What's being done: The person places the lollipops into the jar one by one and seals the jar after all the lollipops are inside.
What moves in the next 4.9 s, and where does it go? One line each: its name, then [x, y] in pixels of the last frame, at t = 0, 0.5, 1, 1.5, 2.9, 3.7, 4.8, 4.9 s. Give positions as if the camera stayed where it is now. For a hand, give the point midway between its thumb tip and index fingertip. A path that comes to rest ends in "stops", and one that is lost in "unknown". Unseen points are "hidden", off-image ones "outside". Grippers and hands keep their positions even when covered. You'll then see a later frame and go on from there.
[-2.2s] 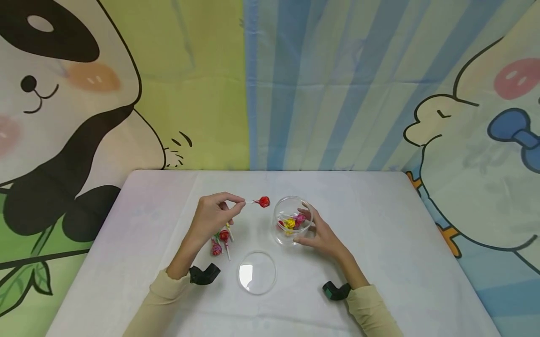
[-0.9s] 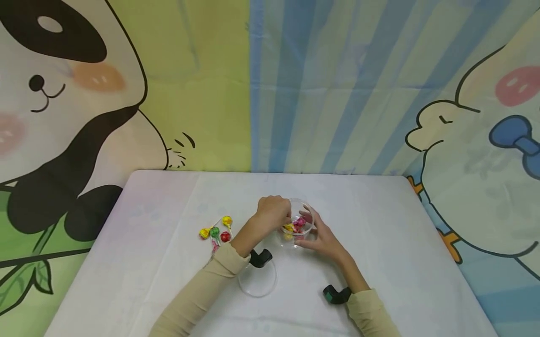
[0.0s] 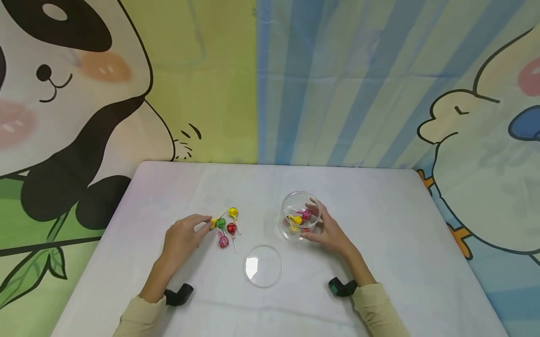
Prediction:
yellow lollipop: [213, 224] [213, 224] [212, 223] [188, 234] [296, 210] [306, 220] hidden hidden
left hand: [210, 223] [224, 214] [217, 208] [171, 243] [281, 207] [303, 218] [233, 243] [220, 244]

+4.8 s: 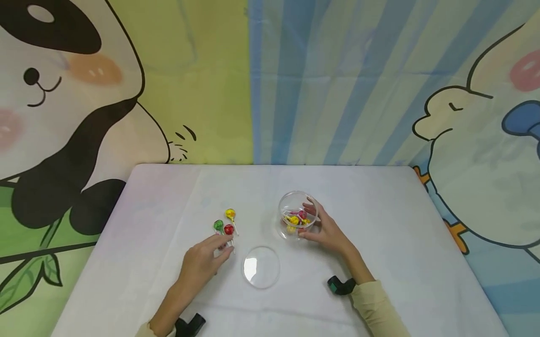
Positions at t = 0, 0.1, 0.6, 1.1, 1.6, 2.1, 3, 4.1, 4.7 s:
red lollipop: [229, 230] [229, 230] [229, 230] [226, 231] [224, 233] [224, 232] [301, 216] [301, 221] [301, 221]
left hand: [231, 245] [217, 246] [226, 252] [233, 248] [210, 238] [207, 236] [296, 214] [221, 242] [195, 236]

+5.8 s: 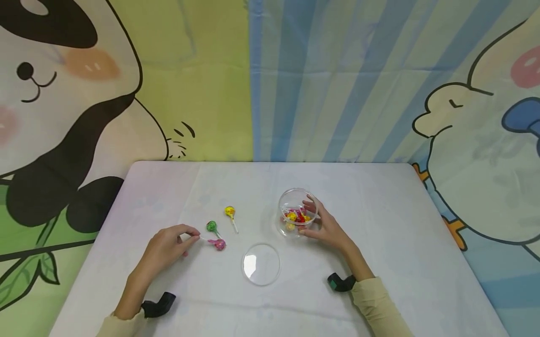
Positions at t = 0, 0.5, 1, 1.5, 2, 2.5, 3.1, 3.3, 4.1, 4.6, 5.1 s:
pink lollipop: [219, 244] [224, 248] [284, 210] [299, 214] [300, 214] hidden hidden hidden hidden hidden hidden
yellow lollipop: [230, 213] [230, 213] [230, 213] [230, 213] [230, 213] [230, 213] [230, 213] [230, 213] [227, 217] [227, 224] [246, 214]
left hand: [195, 239] [215, 241] [268, 205] [293, 214] [295, 217] [256, 221] [218, 245] [225, 236] [235, 230] [212, 230] [234, 215]

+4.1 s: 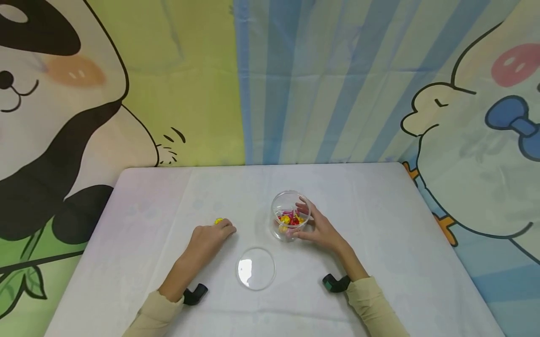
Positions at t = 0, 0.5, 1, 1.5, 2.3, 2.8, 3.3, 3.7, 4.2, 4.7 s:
yellow lollipop: [219, 222] [220, 228] [237, 218] [293, 213] hidden hidden hidden hidden hidden hidden
green lollipop: [206, 232] [206, 232] [206, 232] [206, 232] [206, 232] [206, 232] [206, 232] [206, 232] [214, 238] [222, 243]
left hand: [228, 235] [204, 235] [226, 220] [287, 206] [283, 215] [204, 246] [211, 250] [218, 249] [220, 236] [200, 252]

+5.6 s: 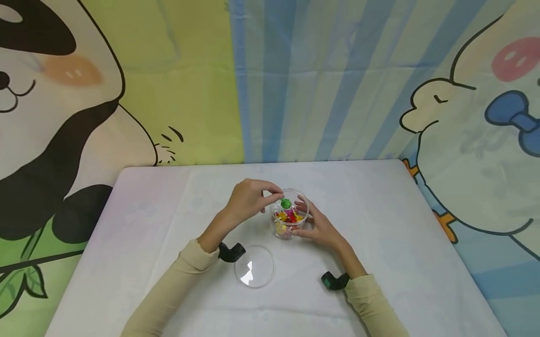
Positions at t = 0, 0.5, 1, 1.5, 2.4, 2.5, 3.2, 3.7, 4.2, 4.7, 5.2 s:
clear round jar lid: [254, 266] [254, 266] [254, 266] [254, 266] [254, 266] [255, 266] [249, 265] [236, 264] [237, 252] [248, 206] [249, 200]
left hand: [280, 198] [287, 208] [285, 207] [237, 230] [239, 257] [240, 257] [231, 256] [224, 249] [223, 236] [227, 198] [231, 193]

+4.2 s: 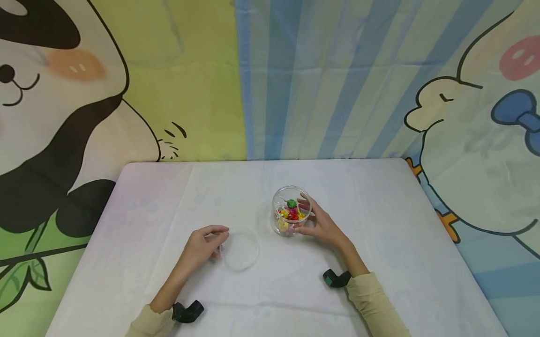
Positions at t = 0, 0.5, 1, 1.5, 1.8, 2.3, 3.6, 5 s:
clear round jar lid: [240, 249] [250, 203] [252, 198] [256, 196] [261, 191] [268, 190] [268, 199] [292, 205]
left hand: [226, 233] [230, 195] [234, 190] [243, 195] [247, 194] [250, 195] [252, 198] [275, 203]

